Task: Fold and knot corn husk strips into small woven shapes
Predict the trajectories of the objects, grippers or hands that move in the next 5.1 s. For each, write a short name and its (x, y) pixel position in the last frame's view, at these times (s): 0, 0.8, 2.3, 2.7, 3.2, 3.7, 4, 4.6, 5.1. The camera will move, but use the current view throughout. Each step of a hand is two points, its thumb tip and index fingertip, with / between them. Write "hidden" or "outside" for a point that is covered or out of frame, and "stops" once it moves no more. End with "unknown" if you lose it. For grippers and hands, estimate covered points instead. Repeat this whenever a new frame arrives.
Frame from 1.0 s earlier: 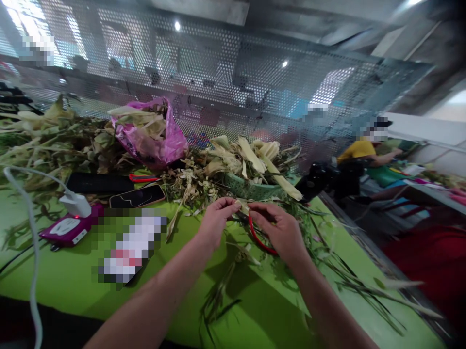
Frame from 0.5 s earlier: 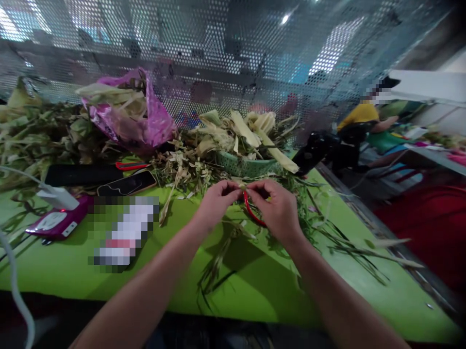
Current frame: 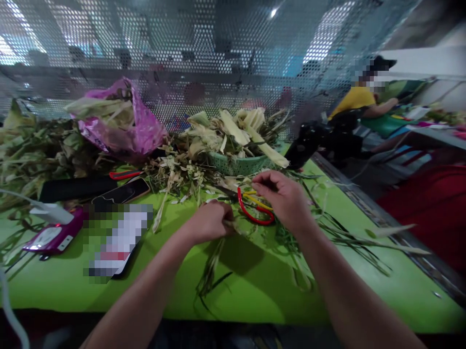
knotted corn husk bundle with long tails: (218, 248) (224, 219) (224, 222) (226, 222) (226, 221) (224, 218) (219, 221) (229, 224) (230, 216)
small pale corn husk piece: (252, 181) (238, 185) (241, 187) hidden hidden hidden hidden hidden hidden
left hand: (235, 232)/(233, 223) (232, 211)/(236, 196) (244, 210)/(239, 197) (247, 206)/(244, 200) (246, 204)/(240, 204) (242, 200)/(232, 200) (246, 201)/(235, 204) (243, 204)/(242, 204) (237, 192)/(234, 193)
right hand: (254, 185)/(254, 184) (255, 188)/(255, 192) (248, 191)/(248, 195) (246, 192)/(247, 199) (245, 198)/(245, 202) (241, 196)/(248, 196) (240, 197)/(242, 197) (243, 195)/(245, 201) (243, 193)/(242, 194)

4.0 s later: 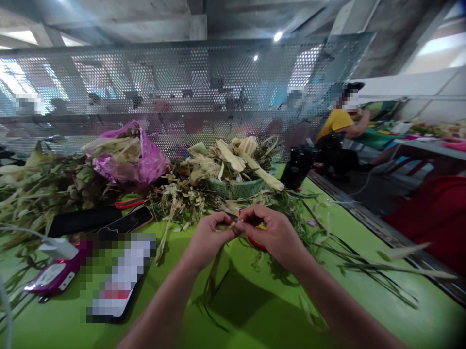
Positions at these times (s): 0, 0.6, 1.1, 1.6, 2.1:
knotted corn husk bundle with long tails: (219, 251) (229, 254) (230, 245) (217, 258) (222, 253)
left hand: (245, 228)/(235, 230) (242, 230)/(242, 230) (235, 218)/(234, 220) (238, 224)/(237, 226) (243, 226)/(239, 224)

